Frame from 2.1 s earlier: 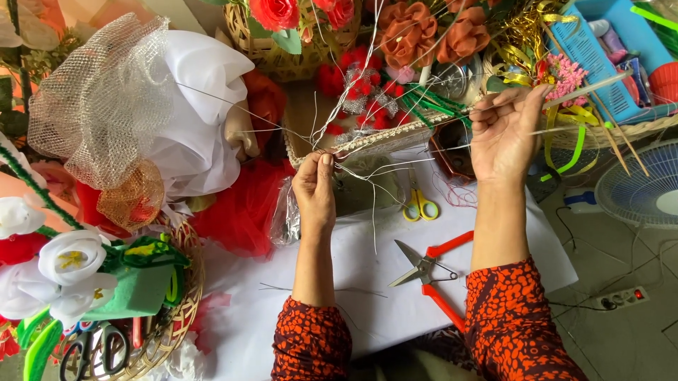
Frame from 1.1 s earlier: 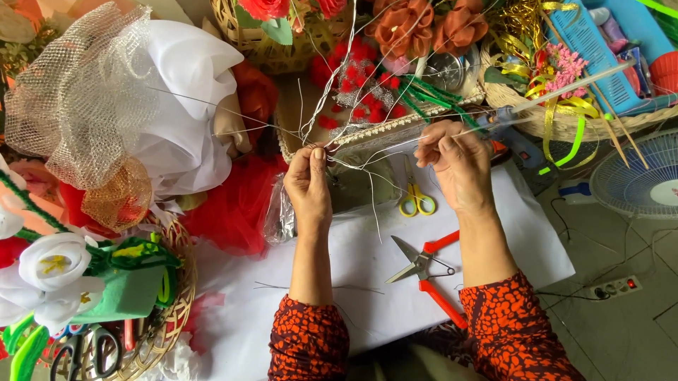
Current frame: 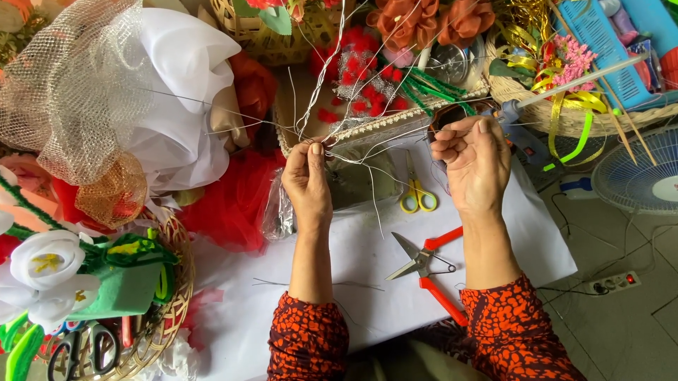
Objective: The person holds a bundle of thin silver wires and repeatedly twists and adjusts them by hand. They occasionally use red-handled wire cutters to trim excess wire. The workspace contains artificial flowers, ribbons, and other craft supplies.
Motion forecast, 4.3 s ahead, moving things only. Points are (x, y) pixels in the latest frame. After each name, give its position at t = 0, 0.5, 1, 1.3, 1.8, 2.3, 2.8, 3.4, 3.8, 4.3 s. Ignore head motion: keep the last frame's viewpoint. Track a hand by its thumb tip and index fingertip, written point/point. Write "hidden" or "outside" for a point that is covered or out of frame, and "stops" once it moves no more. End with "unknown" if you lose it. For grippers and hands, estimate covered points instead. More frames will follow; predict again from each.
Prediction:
right hand: (484, 122)/(459, 129) (494, 122)/(466, 123) (492, 122)/(467, 122) (497, 127)/(460, 118) (432, 127)/(427, 120) (410, 120)/(406, 111) (408, 90)/(409, 94) (411, 94)/(412, 95) (427, 111)/(428, 113) (371, 104)/(354, 88)

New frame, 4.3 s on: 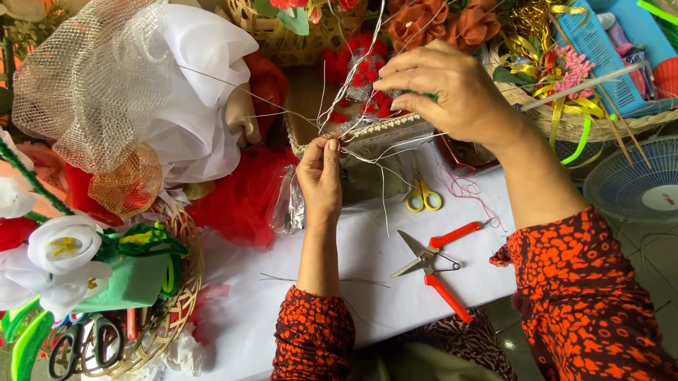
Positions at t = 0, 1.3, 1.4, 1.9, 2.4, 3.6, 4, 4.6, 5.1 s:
branched bundle of thin silver wires: (338, 135) (345, 115) (346, 112) (343, 111) (348, 118) stops
left hand: (333, 142)/(341, 149) (346, 130)/(336, 100) (331, 120)/(343, 98) (332, 115)/(350, 99) (343, 126)/(342, 99) (337, 129)/(339, 129) (342, 133)/(340, 127) (346, 134)/(341, 132) (344, 130)/(339, 137)
right hand: (390, 100)/(377, 84) (367, 94)/(368, 99) (368, 95)/(365, 96) (377, 95)/(370, 85) (431, 64)/(422, 55) (329, 78)/(324, 61) (333, 71)/(328, 64) (353, 73)/(351, 71) (353, 72)/(341, 47)

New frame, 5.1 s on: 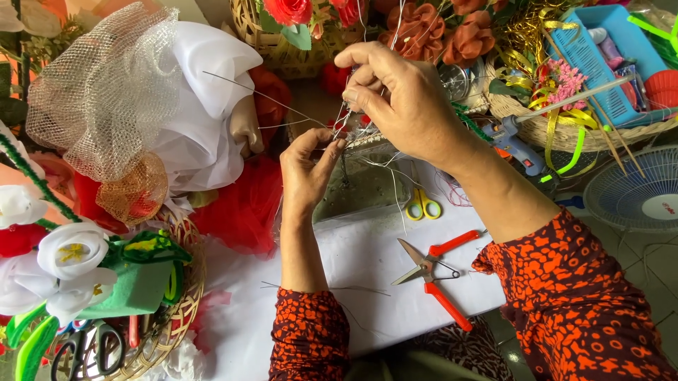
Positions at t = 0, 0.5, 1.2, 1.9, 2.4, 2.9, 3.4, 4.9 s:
right hand: (351, 86)/(340, 63) (344, 95)/(347, 105) (331, 120)/(344, 114) (343, 117)/(350, 116) (336, 118)/(347, 109) (346, 114)/(353, 112) (343, 114)/(346, 107) (332, 82)/(337, 99)

